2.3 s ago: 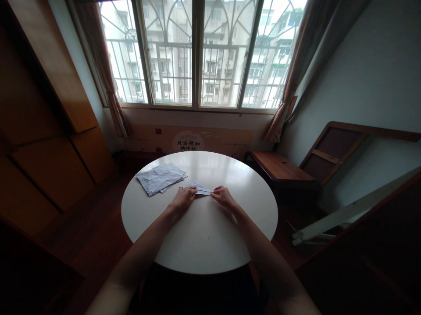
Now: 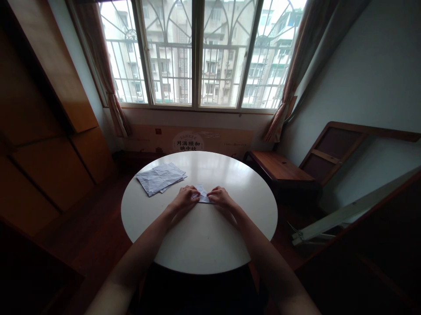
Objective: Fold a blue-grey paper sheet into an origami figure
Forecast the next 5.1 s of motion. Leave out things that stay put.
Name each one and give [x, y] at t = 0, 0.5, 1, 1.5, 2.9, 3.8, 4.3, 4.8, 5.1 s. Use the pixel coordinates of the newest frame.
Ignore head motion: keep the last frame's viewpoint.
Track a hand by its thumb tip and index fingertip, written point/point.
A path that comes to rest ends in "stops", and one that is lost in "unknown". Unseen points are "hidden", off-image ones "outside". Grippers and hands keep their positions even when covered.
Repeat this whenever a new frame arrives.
left hand: [199, 199]/[201, 195] [195, 194]/[193, 191] [200, 200]/[201, 194] [200, 200]/[201, 194] [195, 194]/[195, 194] [201, 201]/[202, 195] [197, 196]/[196, 192] [197, 195]/[198, 193] [199, 198]/[201, 195]

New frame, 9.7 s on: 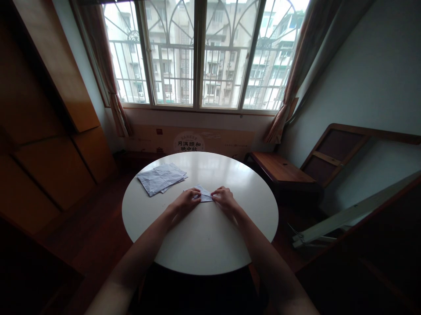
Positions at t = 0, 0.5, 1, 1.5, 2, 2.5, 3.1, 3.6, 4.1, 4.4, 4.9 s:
folded blue-grey origami paper: [205, 195] [204, 195] [204, 195] [204, 195] [203, 195] [205, 196] [206, 194] [205, 193] [203, 183] [200, 195] [203, 196]
left hand: [201, 200]/[203, 196] [201, 200]/[203, 196] [201, 200]/[203, 196] [202, 201]/[203, 196] [201, 199]/[201, 197] [203, 207]/[204, 199] [200, 199]/[204, 195] [201, 196]/[204, 195] [196, 183]/[194, 179] [193, 195]/[194, 180] [202, 204]/[203, 198]
right hand: [212, 197]/[211, 195] [212, 197]/[211, 195] [212, 197]/[211, 195] [208, 199]/[208, 193] [208, 200]/[207, 196] [211, 198]/[209, 196] [215, 193]/[211, 192] [214, 195]/[208, 193] [218, 184]/[220, 172] [208, 198]/[206, 194] [207, 203]/[204, 198]

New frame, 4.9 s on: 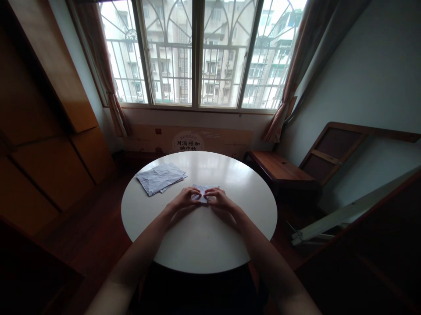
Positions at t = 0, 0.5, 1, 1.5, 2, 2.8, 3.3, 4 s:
left hand: [202, 203]/[203, 197] [201, 199]/[202, 200] [194, 196]/[195, 197] [197, 198]/[197, 198] [199, 198]/[199, 198] [202, 200]/[200, 201] [201, 199]/[200, 200] [197, 197]/[201, 195]
right hand: [207, 202]/[203, 197] [206, 198]/[203, 199] [213, 194]/[211, 194] [211, 195]/[209, 196] stops

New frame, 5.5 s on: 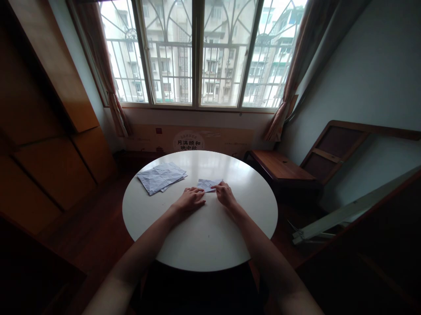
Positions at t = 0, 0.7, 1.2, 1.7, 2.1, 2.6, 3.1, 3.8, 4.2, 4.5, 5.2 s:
folded blue-grey origami paper: [209, 186] [208, 185] [209, 201] [204, 200] [203, 195] stops
left hand: [205, 202]/[207, 194] [205, 199]/[206, 192] [205, 199]/[203, 199] [202, 197]/[204, 199] [203, 201]/[205, 196] [203, 201]/[203, 198] [201, 195]/[202, 196] stops
right hand: [217, 189]/[210, 187] [215, 192]/[211, 194] [217, 187]/[212, 186] [212, 191]/[211, 191] [210, 196]/[205, 196] [207, 200]/[205, 196] [209, 196]/[207, 197] [209, 197]/[204, 196] [208, 196]/[208, 198] [212, 186]/[212, 193] [212, 189]/[214, 195]

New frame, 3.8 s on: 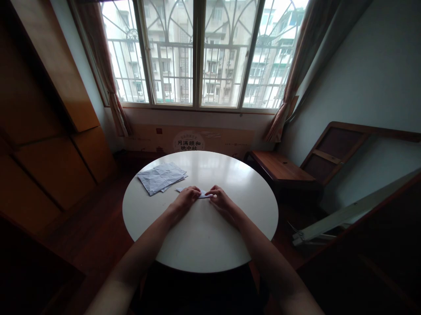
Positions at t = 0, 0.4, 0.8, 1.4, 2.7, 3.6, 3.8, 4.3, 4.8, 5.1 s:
folded blue-grey origami paper: [201, 194] [202, 194] [201, 193] [202, 193] [204, 192] [204, 202] [204, 202] [204, 202] [203, 204] [202, 205]
right hand: [209, 197]/[204, 196] [208, 196]/[208, 199] [212, 187]/[212, 194] [212, 190]/[214, 195] [207, 196]/[207, 199] [208, 195]/[208, 195] [209, 195]/[208, 195] [209, 195]/[207, 195] [205, 200]/[203, 198] [206, 196]/[203, 195]

